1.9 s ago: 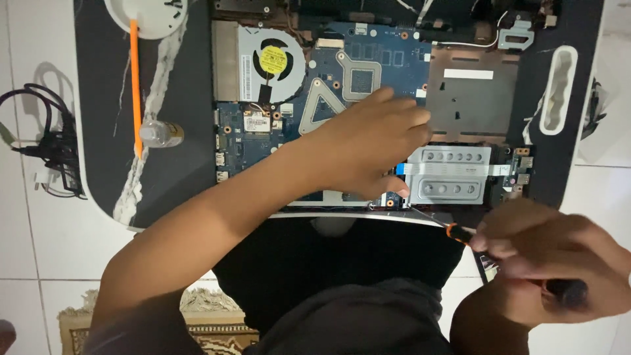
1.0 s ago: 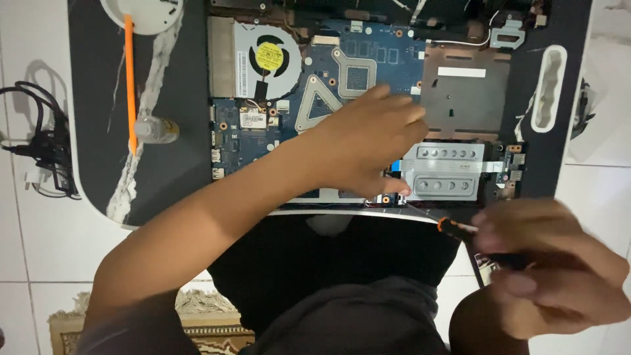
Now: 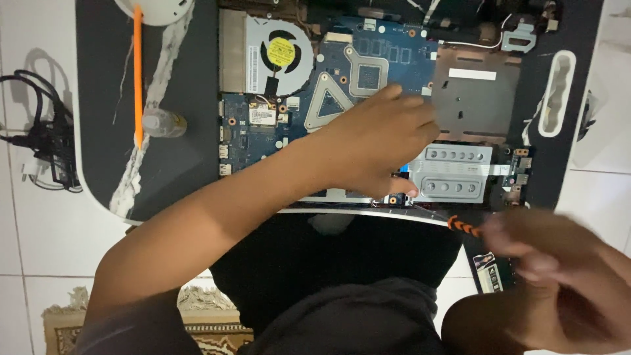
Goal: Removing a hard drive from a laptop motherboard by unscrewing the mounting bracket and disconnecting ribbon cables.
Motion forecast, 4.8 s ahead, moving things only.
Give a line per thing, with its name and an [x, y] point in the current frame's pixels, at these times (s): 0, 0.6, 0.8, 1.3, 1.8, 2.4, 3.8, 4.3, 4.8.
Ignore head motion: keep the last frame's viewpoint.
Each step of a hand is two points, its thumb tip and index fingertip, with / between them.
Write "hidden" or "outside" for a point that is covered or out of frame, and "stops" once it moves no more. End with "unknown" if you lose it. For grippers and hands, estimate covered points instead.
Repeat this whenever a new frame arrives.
orange and black screwdriver: [479, 234] [492, 243] [495, 241] [500, 235] [497, 239] [499, 236] [573, 206] [583, 157] [591, 151]
left hand: [409, 190]/[422, 138] [406, 192]/[430, 144] [402, 193]/[423, 173] [394, 196]/[413, 200] [392, 197]/[407, 203] [393, 194]/[409, 203] [408, 199]/[435, 173] [431, 150]/[460, 115] [436, 156]/[449, 122]
right hand: [502, 276]/[522, 262] [516, 312]/[537, 261] [510, 267]/[543, 263] [554, 268]/[560, 271] [515, 277]/[556, 280] [575, 268]/[562, 252] outside outside outside

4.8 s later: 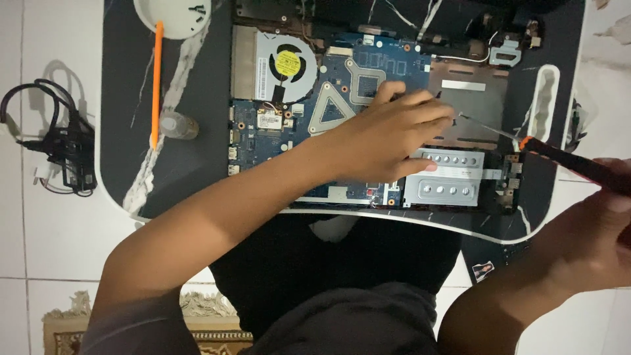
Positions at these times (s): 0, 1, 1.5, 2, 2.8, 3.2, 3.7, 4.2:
left hand: [429, 164]/[439, 134] [431, 166]/[444, 122] [403, 211]/[432, 156] [396, 183]/[407, 162] [395, 178]/[408, 163] [395, 178]/[402, 168] [404, 164]/[394, 165] [397, 173]/[407, 161]
right hand: [622, 186]/[619, 171] outside/[628, 176] [574, 202]/[587, 188] [482, 204]/[499, 179] [464, 200]/[474, 179] [488, 218]/[497, 201] [476, 225]/[488, 203] [465, 214]/[478, 190]

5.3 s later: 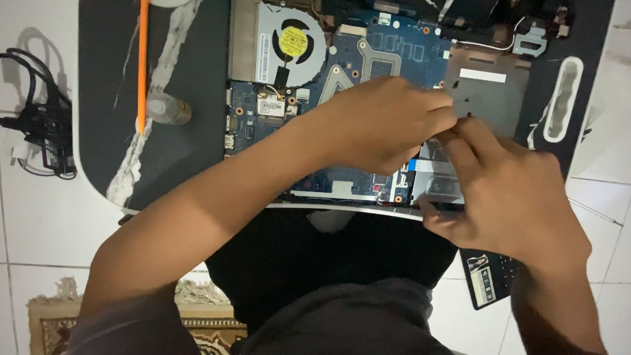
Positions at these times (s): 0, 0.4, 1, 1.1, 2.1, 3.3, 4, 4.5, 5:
orange and black screwdriver: [594, 211] [577, 203] [577, 197] [581, 198] [577, 224] [492, 254] [470, 268] hidden hidden
left hand: [404, 132]/[427, 123] [406, 134]/[425, 123] [404, 137]/[427, 126] [404, 137]/[428, 126] [423, 186]/[415, 149] [409, 199]/[420, 142] [408, 202]/[420, 142] [399, 170]/[417, 145] [415, 121]/[449, 104]
right hand: [435, 193]/[453, 128] [429, 195]/[454, 127] [423, 196]/[450, 128] [423, 194]/[450, 127] [611, 213]/[625, 200] [527, 291]/[567, 321] [463, 293]/[496, 320] [559, 270]/[577, 251] [409, 186]/[446, 142]

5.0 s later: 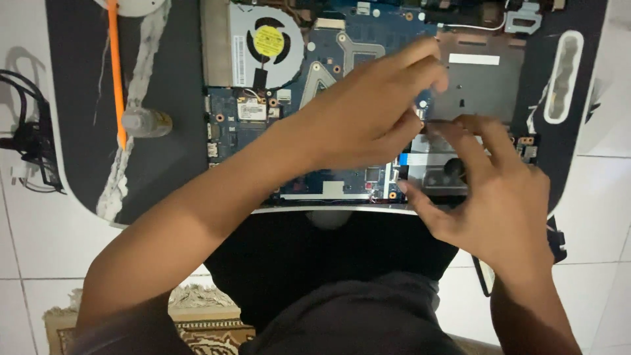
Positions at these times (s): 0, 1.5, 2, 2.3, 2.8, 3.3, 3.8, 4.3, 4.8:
orange and black screwdriver: hidden hidden hidden hidden [535, 198] [526, 193] [519, 253] [466, 262] [488, 242]
hard drive in silver bracket: [441, 166] [425, 170] [441, 169] [444, 166] [452, 161] [453, 159] [466, 157] [473, 157] [472, 161]
left hand: [403, 110]/[436, 89] [389, 111]/[408, 108] [394, 122]/[412, 98] [411, 169]/[406, 128] [413, 174]/[418, 133] [409, 193]/[430, 124] [386, 191]/[447, 127] [391, 199]/[452, 126] [391, 201]/[453, 130]
right hand: [408, 178]/[443, 127] [409, 177]/[409, 112] [436, 173]/[435, 118] [486, 193]/[502, 142] [477, 199]/[500, 174] [466, 198]/[496, 154] [496, 247]/[467, 226] [475, 237]/[458, 197] [462, 251]/[447, 222]

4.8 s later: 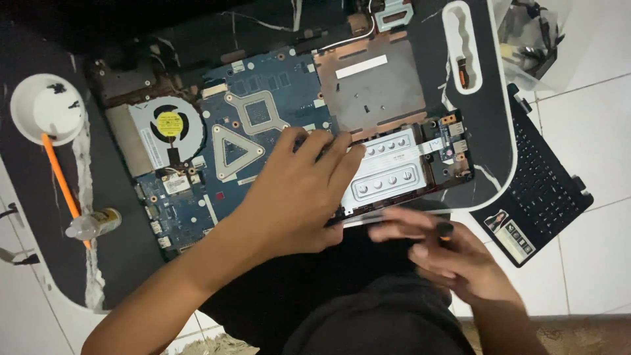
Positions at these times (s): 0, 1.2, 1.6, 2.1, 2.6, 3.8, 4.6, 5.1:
orange and black screwdriver: [445, 233] [467, 181] [471, 165] [458, 170] [477, 169] hidden [475, 193] [464, 194]
hard drive in silver bracket: [384, 170] [371, 171] [366, 172] [366, 172] [366, 172] [359, 172] [375, 166] [381, 167]
left hand: [337, 224]/[357, 147] [344, 221]/[326, 157] [338, 210]/[318, 172] [327, 194]/[323, 175] [334, 204]/[321, 165] [340, 211]/[305, 139] [375, 209]/[339, 141] [369, 193]/[356, 158]
right hand: [422, 249]/[402, 224] [426, 185]/[438, 137] [439, 165]/[437, 126] [421, 165]/[419, 131] [440, 170]/[433, 146] [350, 206]/[342, 140] [433, 190]/[436, 165] [425, 187]/[430, 166]

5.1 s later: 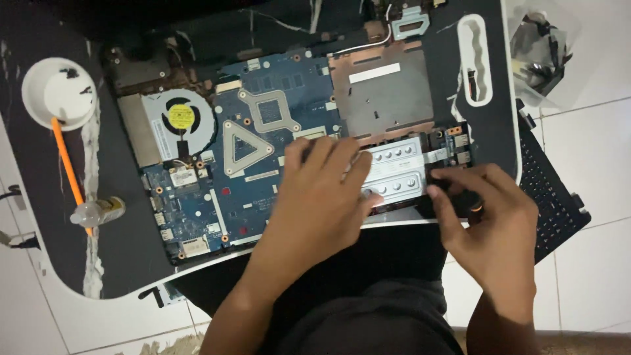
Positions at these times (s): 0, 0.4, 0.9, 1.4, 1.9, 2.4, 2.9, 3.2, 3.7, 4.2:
orange and black screwdriver: [471, 204] [464, 175] [463, 171] [443, 175] [521, 202] [483, 181] [474, 183] [473, 188] [498, 182] [526, 179]
left hand: [378, 196]/[368, 161] [350, 189]/[351, 168] [349, 190]/[346, 181] [354, 196]/[349, 180] [354, 228]/[327, 178] [355, 225]/[329, 179] [356, 225]/[328, 177] [357, 226]/[328, 178] [378, 232]/[354, 177] [405, 244]/[384, 197]
right hand: [432, 194]/[439, 174] [439, 170]/[441, 146] [439, 166]/[441, 145] [424, 173]/[422, 149] [539, 177]/[514, 159] [575, 170]/[517, 170] [498, 167]/[526, 165] [477, 185]/[501, 180] [523, 177]/[539, 167] [568, 188]/[555, 174]

